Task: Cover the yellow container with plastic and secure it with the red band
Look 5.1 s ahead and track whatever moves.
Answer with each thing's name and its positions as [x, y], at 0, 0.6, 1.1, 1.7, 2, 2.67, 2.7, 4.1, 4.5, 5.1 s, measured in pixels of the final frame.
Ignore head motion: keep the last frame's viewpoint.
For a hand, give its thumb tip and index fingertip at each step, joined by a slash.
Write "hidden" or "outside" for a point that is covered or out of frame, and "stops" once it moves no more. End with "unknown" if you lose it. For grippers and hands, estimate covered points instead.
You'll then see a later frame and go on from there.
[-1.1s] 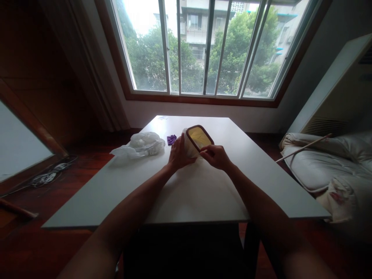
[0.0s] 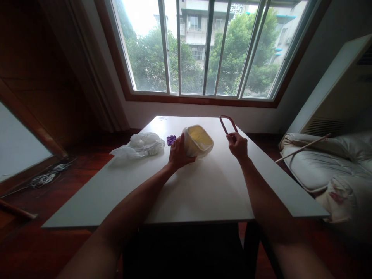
yellow container: [196, 142] [193, 141] [192, 144] [191, 141] [192, 142] [192, 141] [192, 141] [187, 146] [186, 144] [184, 141]
red rectangular band: [228, 127] [238, 144] [240, 146] stops
white plastic liner bag: [194, 148] [193, 147] [195, 150] [203, 145] [201, 145] [193, 147] [193, 147] [193, 141] stops
left hand: [194, 157]/[182, 133] [193, 156]/[177, 132] [196, 155]/[178, 135] [194, 154]/[174, 135] [190, 154]/[182, 135] [173, 139]/[170, 143] [172, 138]/[170, 141] [189, 147]/[187, 140] unknown
right hand: [228, 136]/[228, 136] [226, 147]/[228, 145] [204, 162]/[205, 159] [232, 131]/[230, 138] [226, 134]/[226, 134] [220, 139]/[221, 136] [220, 139]/[221, 136] [210, 145]/[209, 143] [205, 151]/[201, 145] [201, 155]/[196, 152]

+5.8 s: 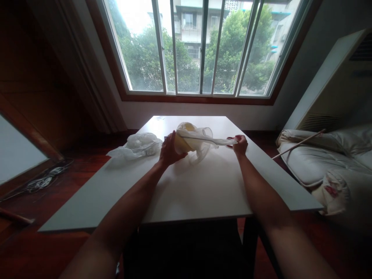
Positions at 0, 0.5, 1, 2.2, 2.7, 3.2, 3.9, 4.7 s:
yellow container: [185, 138] [193, 144] [195, 147] [196, 144] [194, 143] [191, 141] [197, 146] [196, 144]
white plastic liner bag: [200, 141] [197, 144] [208, 151] [205, 156] [206, 150] [210, 148] [203, 153] [204, 150]
left hand: [187, 154]/[174, 131] [192, 159]/[186, 136] [192, 160]/[190, 139] [194, 160]/[187, 137] unknown

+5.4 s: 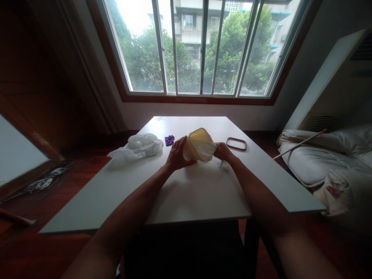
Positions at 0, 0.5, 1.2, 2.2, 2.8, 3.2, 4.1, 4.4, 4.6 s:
yellow container: [197, 144] [197, 144] [193, 141] [199, 144] [196, 142] [188, 139] [182, 137] stops
white plastic liner bag: [206, 150] [206, 150] [205, 149] [208, 149] [212, 145] [230, 135] [222, 145] [212, 153] [210, 154]
left hand: [195, 161]/[186, 136] [195, 161]/[185, 136] [192, 158]/[178, 134] [197, 161]/[188, 136] [196, 159]/[184, 135] [192, 153]/[173, 133] [189, 151]/[187, 151] [198, 160]/[196, 152] [199, 165]/[198, 150]
right hand: [212, 152]/[212, 152] [216, 152]/[211, 148] [205, 158]/[205, 143] [206, 156]/[210, 134] [220, 145]/[216, 146] [243, 128]/[236, 132] [226, 137]/[226, 137] [199, 162]/[195, 155] [198, 167]/[193, 158]

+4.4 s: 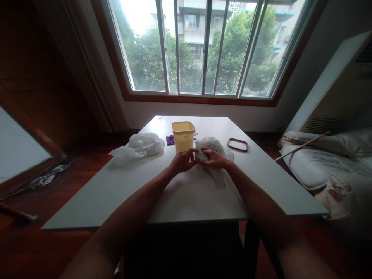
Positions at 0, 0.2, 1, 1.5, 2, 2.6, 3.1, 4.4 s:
white plastic liner bag: [213, 153] [212, 155] [207, 160] [207, 159] [204, 162] [206, 159] [205, 156] [202, 156]
left hand: [199, 160]/[198, 152] [200, 165]/[200, 150] [189, 160]/[199, 151] [198, 158]/[196, 160] [193, 163]/[195, 158] [191, 161]/[198, 154] [201, 168]/[195, 151] [196, 165]/[192, 156]
right hand: [200, 163]/[197, 155] [199, 168]/[194, 158] [202, 162]/[200, 157] [204, 160]/[205, 158] [204, 160]/[207, 160] [223, 147]/[223, 147] [210, 162]/[212, 142] unknown

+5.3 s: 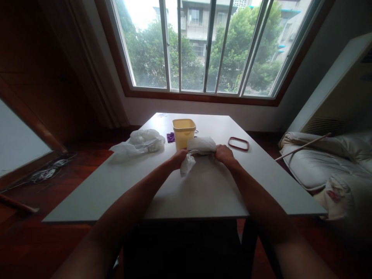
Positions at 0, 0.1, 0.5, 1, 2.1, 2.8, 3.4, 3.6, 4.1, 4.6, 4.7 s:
left hand: [196, 151]/[198, 154] [197, 151]/[198, 155] [199, 152]/[197, 160] [195, 147]/[199, 147] [194, 163]/[195, 163] [190, 143]/[191, 144] [198, 157]/[199, 160] [201, 168]/[200, 162] [195, 165]/[198, 161] [198, 159]/[199, 149] [200, 156]/[200, 142]
right hand: [215, 154]/[217, 151] [216, 152]/[217, 150] [219, 149]/[220, 146] [200, 163]/[202, 161] [197, 162]/[195, 161] [207, 153]/[210, 155] [199, 156]/[202, 155] [198, 159]/[196, 156] [192, 161]/[190, 159] [198, 148]/[201, 150] [201, 145]/[203, 149]

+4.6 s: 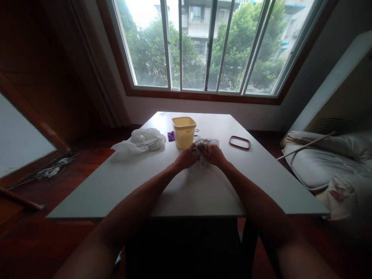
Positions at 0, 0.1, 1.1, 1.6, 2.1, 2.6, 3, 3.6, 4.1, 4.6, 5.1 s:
left hand: [198, 157]/[200, 148] [200, 155]/[201, 141] [199, 151]/[196, 159] [200, 149]/[198, 158] [200, 151]/[202, 157] [195, 144]/[198, 148] [199, 147]/[201, 150] [196, 147]/[192, 151] [192, 144]/[188, 148] [197, 150]/[195, 142] [201, 156]/[202, 151]
right hand: [199, 147]/[201, 149] [201, 144]/[203, 148] [203, 161]/[200, 146] [202, 155]/[201, 144] [204, 152]/[202, 141] [197, 153]/[201, 150] [200, 151]/[204, 154] [208, 144]/[213, 152] [216, 138]/[220, 147] [215, 137]/[216, 143] [203, 159]/[204, 147]

